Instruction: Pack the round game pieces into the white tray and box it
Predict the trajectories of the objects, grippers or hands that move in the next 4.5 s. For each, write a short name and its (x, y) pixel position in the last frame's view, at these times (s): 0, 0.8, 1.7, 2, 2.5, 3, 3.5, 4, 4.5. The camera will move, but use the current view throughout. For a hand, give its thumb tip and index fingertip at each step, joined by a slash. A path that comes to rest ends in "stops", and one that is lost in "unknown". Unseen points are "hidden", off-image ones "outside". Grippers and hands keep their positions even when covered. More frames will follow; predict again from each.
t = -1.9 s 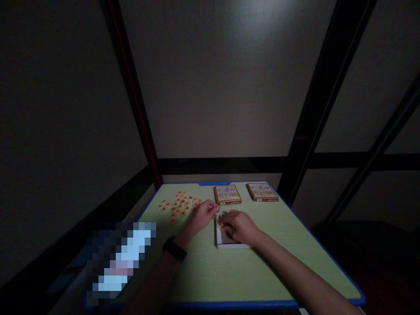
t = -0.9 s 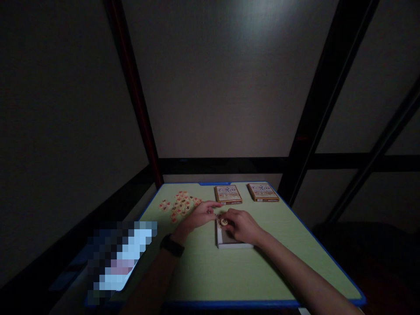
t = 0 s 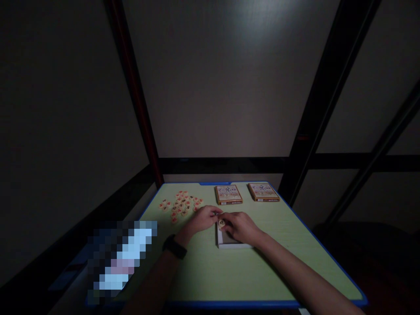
right hand: (223, 228)/(217, 220) (236, 221)/(226, 210) (230, 220)/(225, 215) stops

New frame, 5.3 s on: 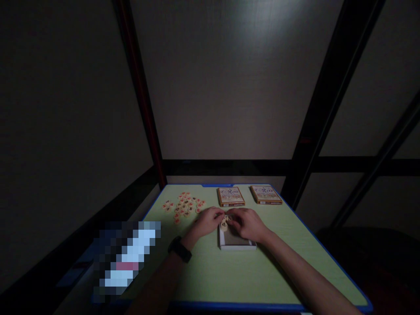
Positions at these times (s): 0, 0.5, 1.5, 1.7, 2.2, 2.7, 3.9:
bunch of round wooden game pieces: (184, 206) (184, 206) (188, 206) stops
left hand: (222, 215)/(226, 216) (222, 215)/(226, 216) (183, 198)/(175, 199) (185, 200)/(179, 198) (198, 200)/(199, 195) (187, 197)/(185, 193) (185, 200)/(184, 199)
right hand: (231, 222)/(226, 216) (231, 221)/(226, 215) (235, 217)/(228, 216) (235, 217)/(228, 217) (237, 215)/(230, 214) (207, 203)/(202, 203) (196, 197)/(190, 200)

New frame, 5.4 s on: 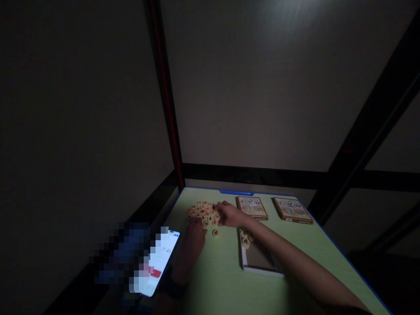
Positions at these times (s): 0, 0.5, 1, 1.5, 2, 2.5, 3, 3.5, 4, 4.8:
round wooden game piece: hidden hidden hidden hidden hidden (220, 214) (260, 225) (260, 235) (252, 245) hidden
round wooden game piece: hidden hidden hidden hidden hidden hidden (249, 226) (245, 229) (243, 234) (249, 235)
right hand: (221, 226)/(214, 212) (220, 215)/(216, 207) (215, 208)/(212, 208) (207, 208)/(202, 209) (199, 215)/(199, 213) (222, 218)/(218, 211) (261, 229)/(258, 220) (260, 240)/(254, 234) (256, 250)/(249, 244) (250, 244)/(249, 232)

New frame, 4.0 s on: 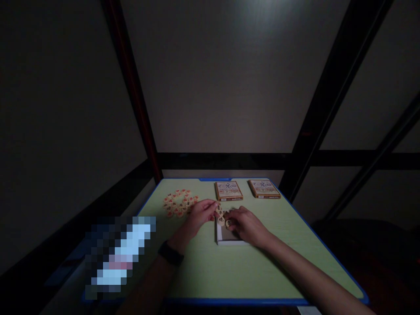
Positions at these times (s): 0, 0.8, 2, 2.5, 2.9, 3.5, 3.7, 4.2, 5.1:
round wooden game piece: (217, 211) (222, 211) (222, 221) stops
left hand: (222, 204)/(219, 207) (223, 208)/(220, 208) (219, 214)/(216, 220) (220, 215)/(218, 219) (219, 213)/(217, 218) (179, 200)/(183, 201) (167, 200)/(172, 199) (161, 201)/(167, 198) (184, 200)/(187, 202)
right hand: (232, 227)/(226, 223) (225, 221)/(224, 210) (232, 225)/(223, 216) (232, 225)/(223, 216) (232, 225)/(223, 214) (231, 211)/(228, 210) (231, 211)/(228, 212) stops

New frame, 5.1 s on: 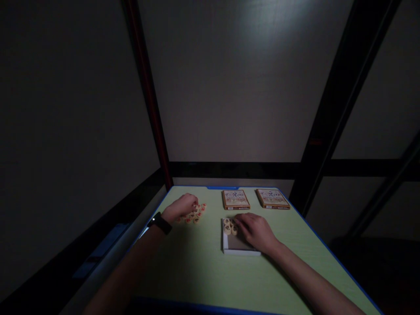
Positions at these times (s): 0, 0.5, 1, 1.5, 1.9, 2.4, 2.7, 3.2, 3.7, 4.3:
round wooden game piece: hidden hidden (208, 204) (235, 214) (239, 215) (231, 233) (229, 240) (228, 241) (227, 238) (228, 235)
left hand: (193, 207)/(195, 209) (194, 212)/(197, 211) (206, 207)/(210, 205) (238, 223)/(231, 212) (228, 220)/(226, 209) (229, 216)/(225, 211) stops
right hand: (237, 221)/(234, 222) (237, 221)/(234, 222) (239, 219)/(234, 213) (237, 220)/(232, 211) (240, 217)/(232, 210) (230, 236)/(229, 235) (231, 245)/(230, 246) (233, 246)/(228, 243) (234, 243)/(230, 242) (233, 240)/(230, 239)

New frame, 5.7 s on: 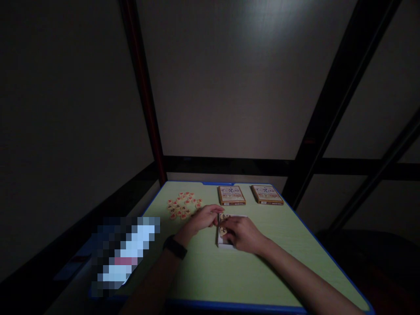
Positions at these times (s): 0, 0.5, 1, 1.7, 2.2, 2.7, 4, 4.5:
round wooden game piece: hidden hidden hidden hidden hidden hidden (203, 198) (232, 208)
left hand: (216, 218)/(224, 212) (218, 217)/(224, 213) (216, 214)/(222, 211) (162, 206)/(172, 204) (168, 206)/(172, 209) (170, 207)/(174, 208) (202, 199)/(203, 200) (232, 211)/(237, 206)
right hand: (227, 236)/(218, 229) (227, 237)/(219, 231) (240, 210)/(236, 210) (237, 215)/(231, 214) (237, 216)/(231, 216) (237, 217)/(231, 217) (233, 212)/(229, 209) (238, 210)/(237, 203)

